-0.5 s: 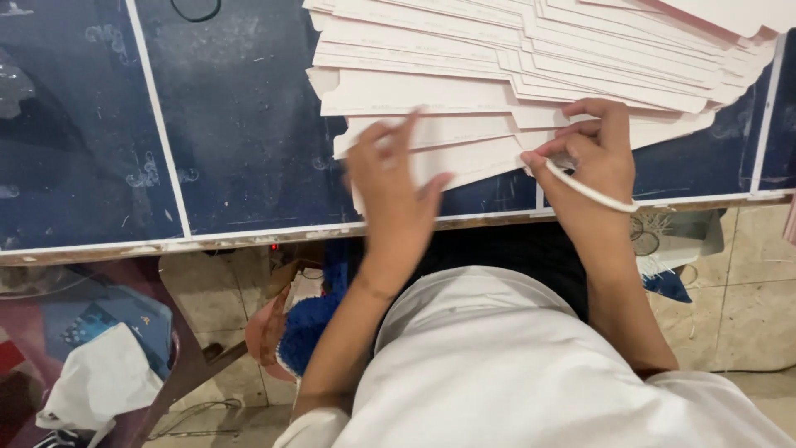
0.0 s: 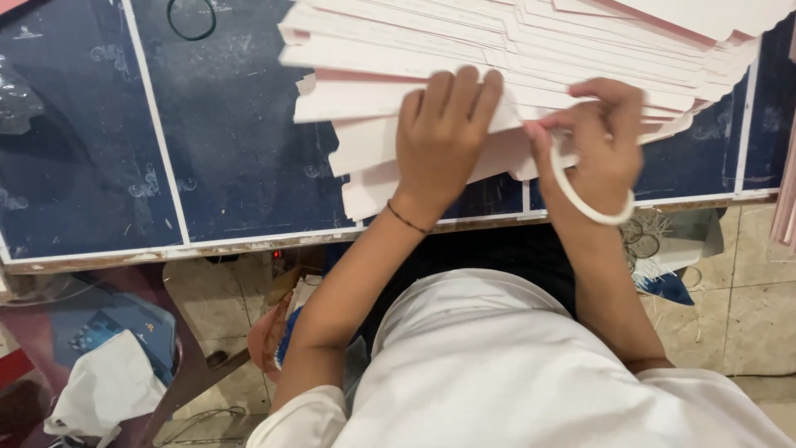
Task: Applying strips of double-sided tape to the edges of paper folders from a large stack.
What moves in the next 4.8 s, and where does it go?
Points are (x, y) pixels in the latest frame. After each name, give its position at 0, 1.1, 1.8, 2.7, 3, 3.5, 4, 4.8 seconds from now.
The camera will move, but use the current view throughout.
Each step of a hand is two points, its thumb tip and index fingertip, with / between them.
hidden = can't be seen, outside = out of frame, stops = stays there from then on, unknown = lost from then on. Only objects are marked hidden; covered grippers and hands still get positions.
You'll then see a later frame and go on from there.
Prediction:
white double-sided tape roll: (588, 187) (474, 223) (523, 197) (590, 180) (575, 182) (557, 221) (422, 227) (578, 182)
fanned stack of pale pink paper folders: (522, 68) (498, 86) (498, 86) (531, 66) (517, 71) (513, 73) (515, 81) (515, 81)
left hand: (479, 76)/(488, 71) (362, 149)/(330, 96) (358, 210)/(303, 149) (446, 68)/(507, 40) (485, 135)/(462, 57) (481, 132)/(443, 48) (350, 206)/(290, 145) (460, 176)/(407, 103)
right hand: (530, 116)/(542, 120) (411, 198)/(415, 197) (458, 172)/(474, 172) (521, 114)/(540, 119) (514, 129)/(526, 121) (500, 164)/(501, 157) (356, 203)/(368, 203) (514, 153)/(540, 168)

